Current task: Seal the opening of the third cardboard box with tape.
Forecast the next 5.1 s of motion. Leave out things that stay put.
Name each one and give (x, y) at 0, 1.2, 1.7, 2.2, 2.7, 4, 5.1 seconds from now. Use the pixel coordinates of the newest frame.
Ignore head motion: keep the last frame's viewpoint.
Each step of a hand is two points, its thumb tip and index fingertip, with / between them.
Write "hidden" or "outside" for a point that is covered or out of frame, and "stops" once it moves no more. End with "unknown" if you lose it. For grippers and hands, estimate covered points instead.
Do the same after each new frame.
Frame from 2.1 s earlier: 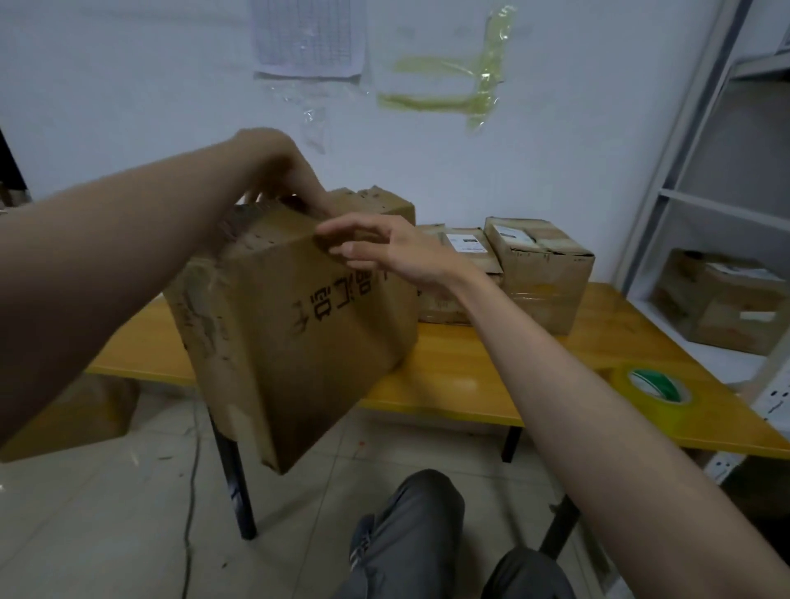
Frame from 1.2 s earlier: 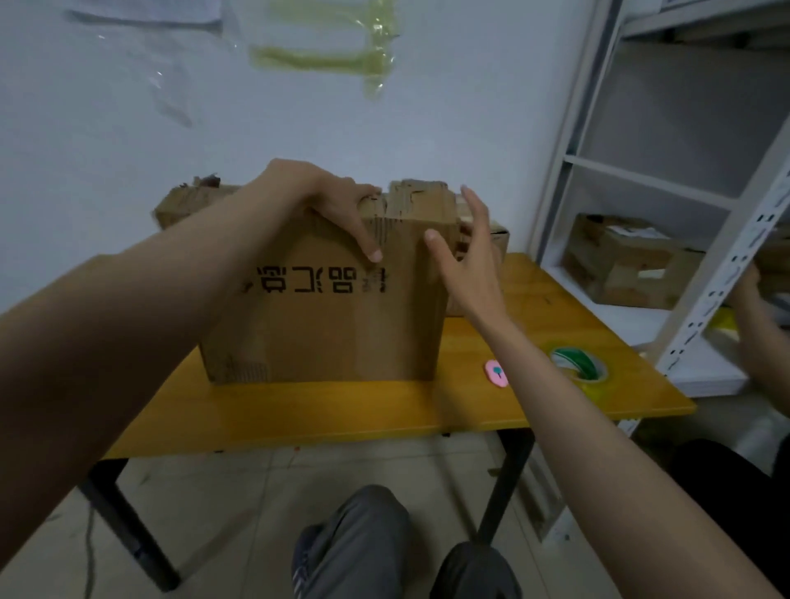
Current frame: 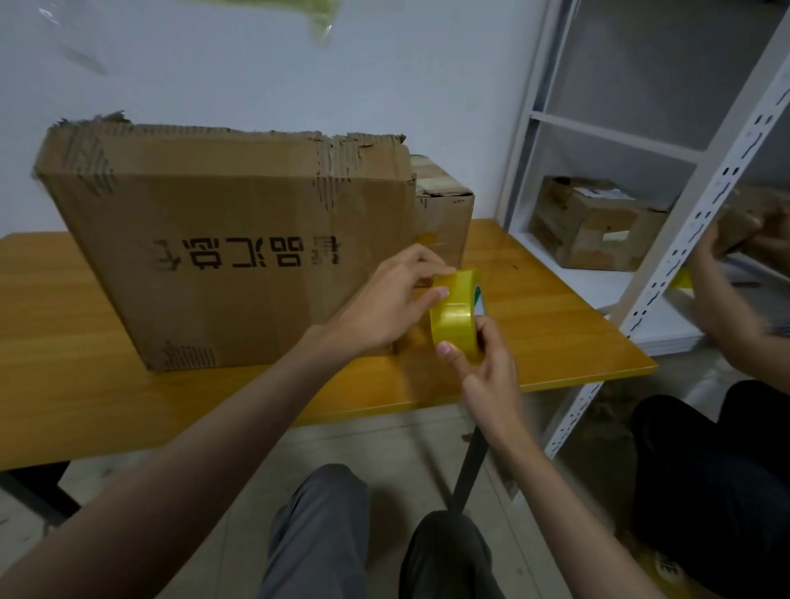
yellow tape roll: (457, 315) (422, 344) (424, 344) (416, 354) (403, 358) (400, 354) (400, 353)
small pink cutter: (464, 343) (464, 343) (464, 343) (464, 343) hidden (421, 307) (461, 310)
left hand: (446, 287)/(455, 267) (409, 330)/(425, 299) (413, 306)/(416, 312) (419, 272)/(423, 279) (404, 345)/(406, 276) (404, 345)/(411, 270) (406, 345)/(417, 268)
right hand: (439, 342)/(451, 330) (403, 369)/(415, 352) (401, 367)/(417, 354) (398, 336)/(403, 337) (449, 331)/(433, 331) (414, 314)/(411, 297) (448, 316)/(450, 305)

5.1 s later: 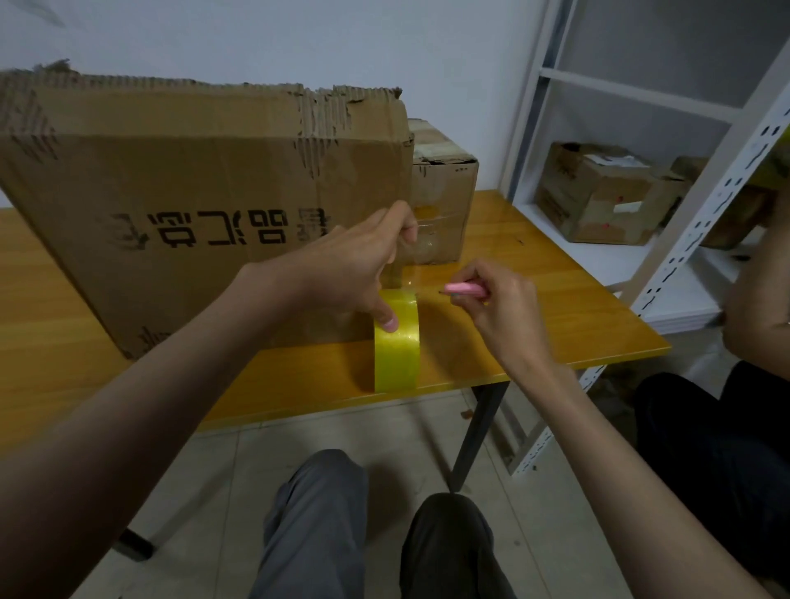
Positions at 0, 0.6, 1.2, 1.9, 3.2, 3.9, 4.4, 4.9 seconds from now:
yellow tape roll: (396, 342) (397, 343) (398, 352) (406, 347) (538, 307) (492, 293) stops
small pink cutter: (464, 290) (453, 309) (445, 324) stops
clear tape strip: (409, 253) (409, 254) (413, 263) (416, 252) (436, 199) (394, 96) (353, 104) (319, 110)
left hand: (404, 331)/(415, 245) (401, 332)/(420, 243) (385, 291)/(417, 248) (393, 273)/(428, 226) (431, 189)/(448, 180) (379, 52)/(372, 43) outside (307, 78)/(316, 92)
right hand: (450, 297)/(452, 286) (411, 318)/(419, 307) (377, 357)/(411, 308) (396, 337)/(421, 322) (502, 317)/(509, 285) (406, 100)/(408, 95) (416, 4)/outside (330, 98)/(326, 85)

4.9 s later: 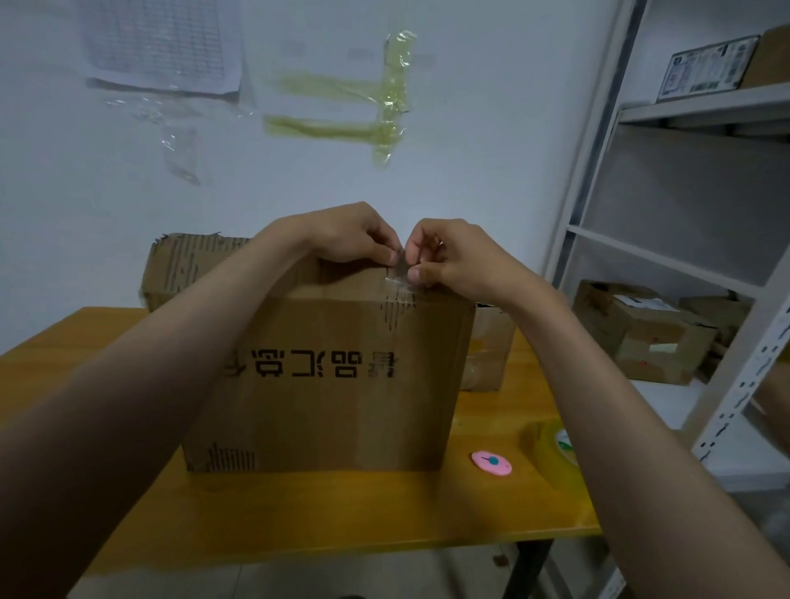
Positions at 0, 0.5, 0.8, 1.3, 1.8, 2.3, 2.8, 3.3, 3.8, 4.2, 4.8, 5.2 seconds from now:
yellow tape roll: (558, 455) (558, 455) (558, 455) (558, 455) (558, 455) (558, 455) (558, 455) (558, 455) (558, 455) (580, 460) (533, 462) (522, 473)
left hand: (395, 256)/(401, 265) (383, 278)/(396, 271) (405, 300)/(401, 269) (413, 307)/(413, 273) (402, 299)/(399, 272) (406, 290)/(406, 262) (406, 275)/(402, 256) (410, 266)/(395, 273) (421, 280)/(422, 258) (441, 296)/(422, 266) (515, 422)/(512, 399) (494, 422)/(495, 422)
right hand: (413, 273)/(412, 265) (406, 280)/(402, 266) (401, 280)/(401, 263) (403, 274)/(402, 262) (400, 275)/(393, 259) (404, 238)/(416, 212) (405, 246)/(410, 254) (405, 243)/(410, 258) (495, 258)/(493, 256) (546, 470)/(562, 458) (508, 470)/(516, 454) (495, 478)/(502, 463)

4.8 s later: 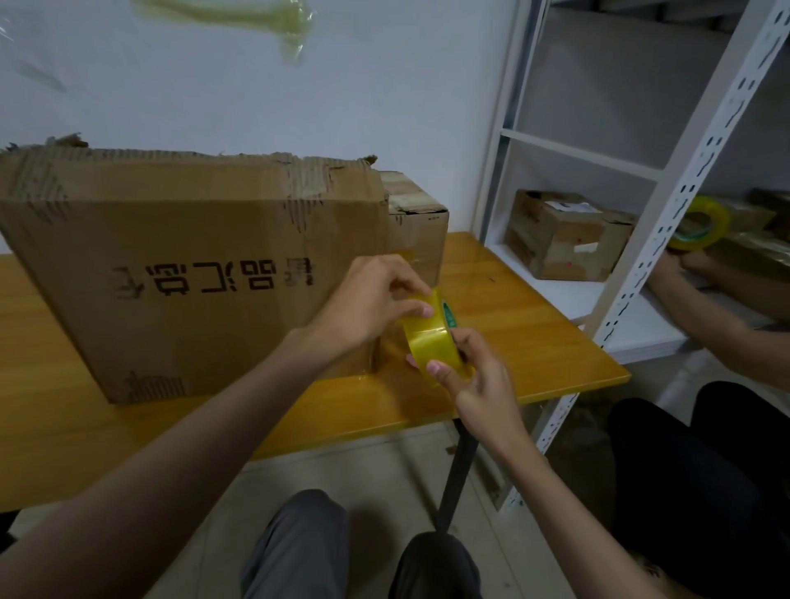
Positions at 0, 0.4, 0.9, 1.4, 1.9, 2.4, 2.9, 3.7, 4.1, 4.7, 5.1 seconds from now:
yellow tape roll: (431, 333) (422, 345) (400, 362) (401, 357) (402, 363) (400, 362) (401, 362) (399, 359) (397, 362) (404, 357) (408, 359)
small pink cutter: hidden hidden hidden (428, 358) (426, 325) (413, 320) (418, 319) (443, 355) stops
left hand: (432, 313)/(430, 292) (413, 316)/(414, 315) (400, 355)/(410, 291) (404, 357)/(411, 287) (407, 351)/(417, 285) (405, 351)/(416, 286) (404, 352)/(418, 285) (406, 345)/(423, 266) (392, 306)/(428, 269) (394, 298)/(429, 263) (403, 320)/(437, 265)
right hand: (426, 357)/(435, 342) (414, 365)/(423, 352) (392, 342)/(399, 354) (422, 351)/(432, 352) (427, 332)/(422, 317) (410, 324)/(415, 318) (415, 320)/(418, 317) (394, 357)/(427, 315) (384, 365)/(426, 318) (397, 349)/(419, 343) (398, 356)/(429, 336)

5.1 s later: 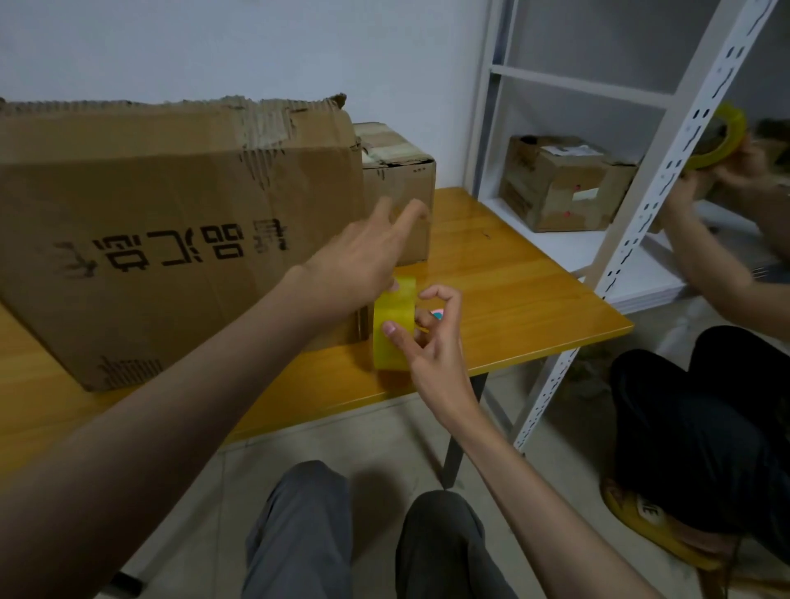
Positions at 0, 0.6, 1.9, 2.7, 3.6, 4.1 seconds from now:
large printed cardboard box: (175, 242) (175, 242) (177, 241) (192, 318) (141, 323) (190, 247)
yellow tape roll: (395, 325) (512, 297) (501, 304) stops
clear tape strip: (407, 247) hidden hidden (350, 236) (233, 295) (328, 250)
left hand: (389, 283)/(422, 220) (453, 240)/(453, 245) (366, 77)/(284, 69) (51, 80)/outside (174, 247)/(126, 93) (181, 201)/(210, 99)
right hand: (385, 322)/(418, 298) (469, 302)/(489, 267) (395, 218)/(393, 210) (347, 239)/(358, 233) (197, 350)/(240, 287) (354, 273)/(329, 250)

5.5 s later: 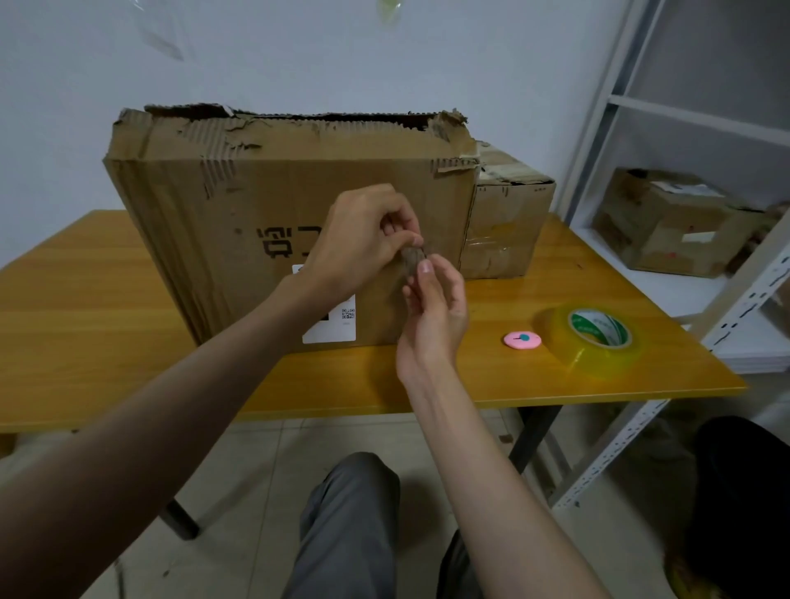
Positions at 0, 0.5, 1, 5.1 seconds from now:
large printed cardboard box: (302, 235) (302, 235) (302, 235) (326, 246)
left hand: (419, 239)/(413, 237) (430, 230)/(415, 225) (421, 229)/(405, 222) unknown
right hand: (420, 266)/(425, 259) (416, 268)/(424, 270) (413, 270)/(417, 266) (420, 245)/(454, 237)

